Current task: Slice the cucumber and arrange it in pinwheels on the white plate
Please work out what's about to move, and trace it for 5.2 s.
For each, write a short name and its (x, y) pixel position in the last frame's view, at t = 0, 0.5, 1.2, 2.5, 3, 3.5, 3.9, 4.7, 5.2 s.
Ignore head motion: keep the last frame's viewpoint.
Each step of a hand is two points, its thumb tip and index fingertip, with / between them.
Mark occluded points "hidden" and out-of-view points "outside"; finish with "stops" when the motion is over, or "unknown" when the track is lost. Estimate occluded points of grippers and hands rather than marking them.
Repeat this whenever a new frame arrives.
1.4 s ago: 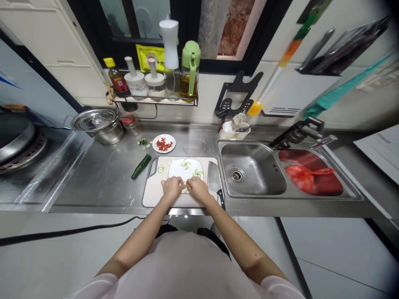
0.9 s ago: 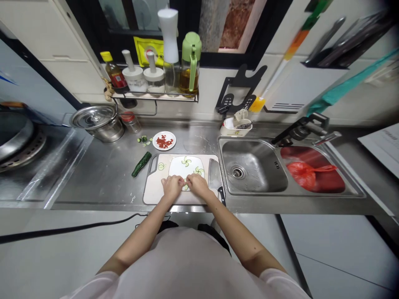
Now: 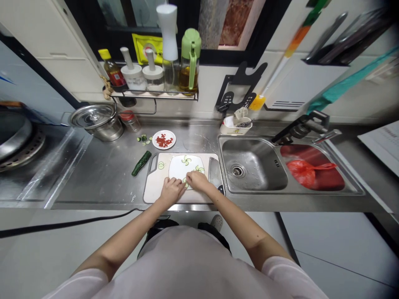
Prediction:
thin cucumber slices: (162, 165) (162, 165) (162, 165) (161, 165) (168, 164) (179, 164) (181, 161) (179, 161) (176, 163)
left hand: (186, 187)/(186, 186) (186, 187)/(186, 186) (184, 184)/(184, 183) (162, 166)/(159, 166) (169, 163)/(166, 162) (181, 163)/(177, 157) (177, 156)/(180, 163) (179, 162)/(177, 163) (178, 163)/(176, 165)
right hand: (188, 178)/(188, 180) (188, 177)/(187, 179) (189, 178)/(187, 179) (200, 176)/(198, 178) (196, 171)/(194, 173) (182, 162)/(181, 163) (186, 162)/(181, 161) (182, 163)/(180, 164) (179, 163)/(179, 167)

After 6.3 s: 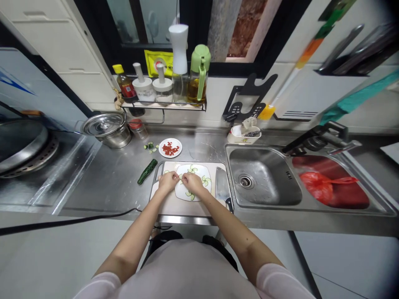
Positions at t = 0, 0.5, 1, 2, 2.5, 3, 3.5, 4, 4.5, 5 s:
thin cucumber slices: hidden hidden hidden hidden (168, 172) (167, 172) (174, 168) (180, 162) (184, 169) (182, 166)
left hand: (179, 178)/(178, 178) (178, 178)/(181, 175) (178, 178)/(181, 176) (178, 178)/(181, 176) (164, 172)/(165, 168) (167, 173)/(164, 171) (172, 169)/(170, 166) (180, 164)/(174, 159) (182, 166)/(183, 169) (183, 167)/(181, 170)
right hand: (183, 178)/(183, 180) (183, 180)/(181, 179) (183, 179)/(181, 179) (182, 180)/(181, 181) (184, 180)/(182, 180) (183, 181)/(180, 180) (187, 170)/(185, 166) (185, 166)/(182, 164) (189, 170)/(183, 167) (186, 172)/(183, 170)

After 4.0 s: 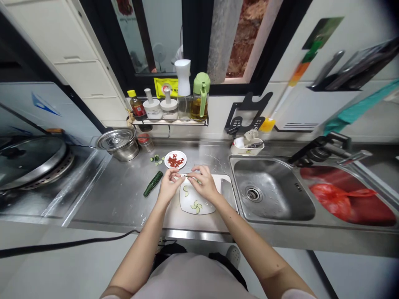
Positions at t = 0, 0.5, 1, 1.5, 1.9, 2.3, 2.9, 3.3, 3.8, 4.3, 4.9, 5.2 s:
thin cucumber slices: (185, 174) (188, 181) (187, 178) (187, 177) (187, 177) (186, 183) (185, 192) stops
left hand: (185, 176)/(179, 171) (187, 178)/(187, 181) (187, 179)/(186, 182) (189, 179)/(187, 180) (187, 179)/(186, 180) (186, 182)/(182, 179) (182, 192)/(183, 188) stops
right hand: (189, 177)/(186, 176) (193, 181)/(188, 179) (190, 184)/(188, 182) (190, 180)/(189, 185) (189, 179)/(190, 186) (187, 181)/(188, 185) (185, 190)/(187, 190) (188, 190)/(187, 189) stops

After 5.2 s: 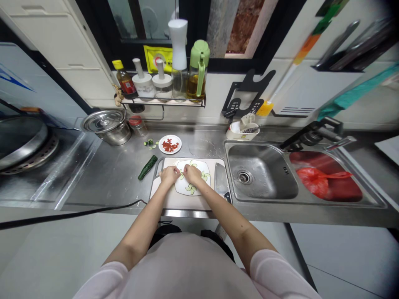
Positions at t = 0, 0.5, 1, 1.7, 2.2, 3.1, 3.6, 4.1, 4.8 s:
left hand: (180, 174)/(179, 174) (179, 174)/(179, 173) (180, 174)/(178, 173) (179, 174)/(178, 173) (179, 174)/(178, 173) (179, 171)/(179, 174) (171, 170)/(171, 166) (177, 177)/(179, 175) (175, 175)/(176, 174)
right hand: (184, 172)/(185, 172) (184, 174)/(185, 174) (184, 175)/(185, 175) (186, 173)/(186, 173) (188, 172)/(188, 173) (208, 170)/(209, 173) (209, 170)/(209, 173) (192, 146)/(191, 148) (180, 144)/(178, 146)

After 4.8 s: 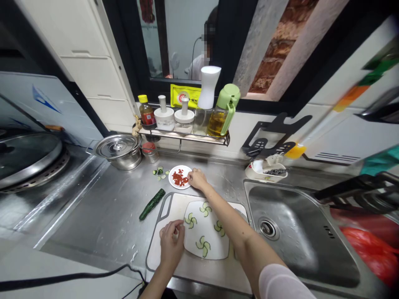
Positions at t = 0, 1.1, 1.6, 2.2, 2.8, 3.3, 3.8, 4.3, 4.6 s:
small red chili piece: hidden hidden (182, 177) (186, 180) (198, 197) (202, 202) (206, 203) (204, 210) (204, 209)
left hand: (182, 226)/(184, 223) (179, 226)/(180, 223) (177, 227)/(178, 223) (177, 210)/(176, 207) (196, 199)/(195, 199) (201, 203)/(201, 203) (199, 202)/(199, 200) (201, 207)/(200, 206) (203, 207)/(201, 207)
right hand: (190, 179)/(188, 180) (181, 180)/(181, 182) (181, 182)/(180, 183) (184, 178)/(184, 180) (198, 198)/(197, 200) (205, 205)/(202, 204) (209, 205)/(206, 205) (206, 208)/(206, 210) (206, 209)/(206, 210)

